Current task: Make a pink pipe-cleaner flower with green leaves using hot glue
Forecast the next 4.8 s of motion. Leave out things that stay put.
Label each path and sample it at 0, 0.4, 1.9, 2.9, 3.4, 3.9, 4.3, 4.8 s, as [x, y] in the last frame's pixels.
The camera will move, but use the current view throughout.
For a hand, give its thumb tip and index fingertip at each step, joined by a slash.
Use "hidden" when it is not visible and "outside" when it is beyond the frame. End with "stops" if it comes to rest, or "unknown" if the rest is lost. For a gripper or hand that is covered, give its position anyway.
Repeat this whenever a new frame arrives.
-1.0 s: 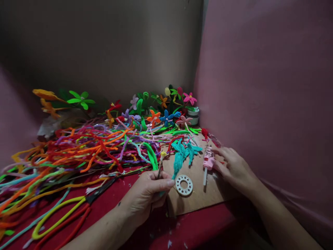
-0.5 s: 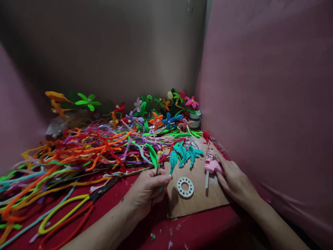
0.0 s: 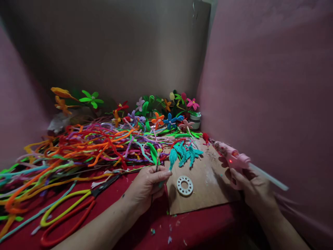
pink hot glue gun: [233, 157] [220, 154] [179, 161] [181, 161] [179, 162] [175, 162] [175, 162] [172, 164]
wire stem with yellow stamens: [158, 160] [148, 153] [127, 145] stops
teal pipe-cleaner petal: [173, 157] [164, 148] [144, 140] stops
left hand: [170, 173]/[165, 175] [161, 163]/[158, 168] [144, 153]/[140, 158] stops
right hand: [230, 170]/[227, 163] [216, 166]/[211, 162] [175, 173]/[171, 163] [172, 175]/[174, 177] [171, 175]/[171, 173] [170, 174]/[166, 168] [170, 174]/[168, 166] [168, 176]/[164, 161]

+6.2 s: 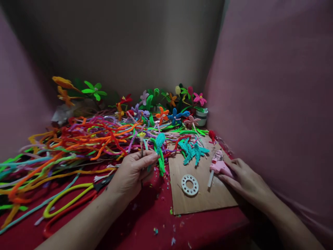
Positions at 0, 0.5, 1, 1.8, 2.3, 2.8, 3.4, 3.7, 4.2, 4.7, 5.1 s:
wire stem with yellow stamens: [142, 145] [155, 156] [153, 152] [164, 155] [168, 160] [169, 161] [169, 162] [169, 164] [171, 161] [172, 159] [167, 167]
teal pipe-cleaner petal: [160, 141] [177, 155] [182, 155] [180, 153] [179, 156] [179, 157] [180, 158] [181, 160] [182, 160] [179, 158] [174, 158]
left hand: [158, 155]/[153, 161] [169, 169]/[167, 177] [159, 157]/[167, 164] [164, 163]/[164, 164] [167, 169]/[164, 169] [169, 172]/[165, 171] [169, 174]/[164, 175] [168, 175]/[166, 176] [168, 172]/[168, 177] [171, 173]/[175, 174] [169, 174]/[171, 177]
right hand: [222, 174]/[223, 166] [171, 172]/[171, 173] [176, 166]/[177, 166] [172, 165]/[172, 166] [170, 167]/[169, 165] [171, 166]/[170, 166] [169, 169]/[169, 173] [167, 170]/[168, 170] [170, 169]/[171, 171] [172, 166]/[174, 164] [170, 169]/[174, 165]

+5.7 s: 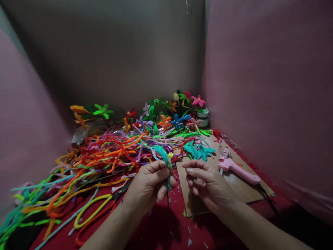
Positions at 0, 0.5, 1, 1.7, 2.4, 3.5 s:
wire stem with yellow stamens: [170, 163] [168, 163] [166, 168] [176, 170] [176, 168] [183, 170]
teal pipe-cleaner petal: [162, 153] [161, 152] [160, 151] [168, 159] [169, 159] [180, 168]
teal pipe-cleaner petal: hidden hidden [203, 150] [186, 161] [188, 164] [199, 180]
left hand: [170, 169]/[168, 173] [170, 167]/[166, 171] [169, 165]/[164, 168] [179, 178]/[181, 175] [180, 177]/[181, 176] [186, 183]/[181, 185]
right hand: [187, 171]/[186, 168] [214, 143]/[212, 141] [203, 148]/[202, 149] [192, 159]/[193, 159] [195, 162]/[191, 158] [213, 180]/[209, 170]

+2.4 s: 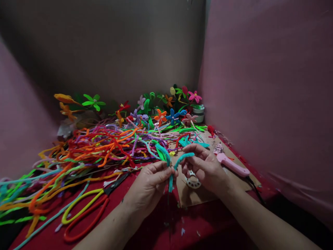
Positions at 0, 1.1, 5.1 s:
wire stem with yellow stamens: [171, 161] [178, 163] [169, 166]
teal pipe-cleaner petal: [164, 152] [175, 161] [165, 154]
teal pipe-cleaner petal: [184, 157] [194, 173] [179, 158]
left hand: [175, 170]/[176, 169] [181, 175]/[176, 178] [171, 166]/[166, 168]
right hand: [190, 155]/[187, 152] [207, 173]/[204, 163] unknown

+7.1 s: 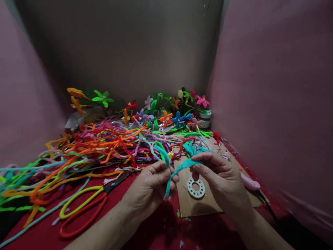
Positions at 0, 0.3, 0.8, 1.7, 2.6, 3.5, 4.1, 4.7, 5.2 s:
wire stem with yellow stamens: [170, 162] [175, 164] [178, 166] [183, 172] [187, 180] [189, 190] [183, 182] [178, 177] [166, 156]
teal pipe-cleaner petal: [164, 155] [168, 156] [172, 160] [177, 164] [180, 169] [177, 190] [170, 184] [165, 175] [155, 151]
teal pipe-cleaner petal: [184, 165] [184, 165] [184, 163] [193, 167] [199, 176] [202, 185] [191, 170] [185, 165] [173, 146]
left hand: [174, 170]/[173, 168] [177, 174]/[179, 174] [177, 175]/[176, 176] [180, 182]/[176, 190] [180, 193]/[178, 197] [184, 195]/[180, 198] [184, 199]/[178, 192] [180, 194]/[180, 186] [169, 170]/[168, 170]
right hand: [194, 166]/[193, 160] [192, 166]/[191, 162] [189, 164]/[190, 161] [180, 178]/[185, 174] [181, 190]/[189, 187] [184, 195]/[181, 179] [183, 191]/[185, 192] [179, 190]/[178, 189] [211, 145]/[207, 145]

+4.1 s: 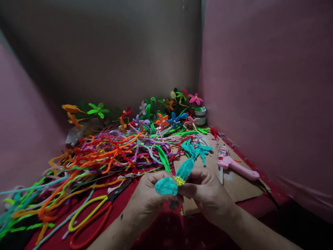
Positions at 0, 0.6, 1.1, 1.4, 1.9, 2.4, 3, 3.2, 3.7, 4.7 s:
wire stem with yellow stamens: [178, 183] [174, 178] [161, 159] [163, 159] [162, 157] [169, 164] [173, 166] [173, 167] [176, 167] [168, 170]
teal pipe-cleaner petal: [166, 186] [161, 178] [150, 156] [153, 155] [152, 151] [160, 159] [166, 162] [167, 163] [170, 164] [166, 159]
teal pipe-cleaner petal: [185, 169] [180, 165] [167, 149] [168, 149] [167, 149] [177, 156] [179, 158] [180, 159] [180, 159] [172, 157]
teal pipe-cleaner petal: hidden hidden hidden [201, 146] [198, 139] [185, 166] [180, 174] [180, 176] [186, 174] [182, 165]
left hand: [181, 198]/[175, 192] [177, 194]/[178, 186] [164, 172]/[165, 173] [165, 172]/[164, 173] [165, 168]/[161, 172] [174, 175]/[175, 170] [176, 179]/[174, 178] [178, 179]/[178, 179] [181, 180]/[175, 180] [174, 174]/[167, 175]
right hand: [178, 191]/[180, 192] [175, 191]/[173, 190] [208, 142]/[203, 142] [207, 148]/[205, 147] [206, 135]/[199, 133] [191, 163]/[190, 163] [188, 176]/[180, 170] [188, 179]/[182, 174] [195, 182]/[185, 175] unknown

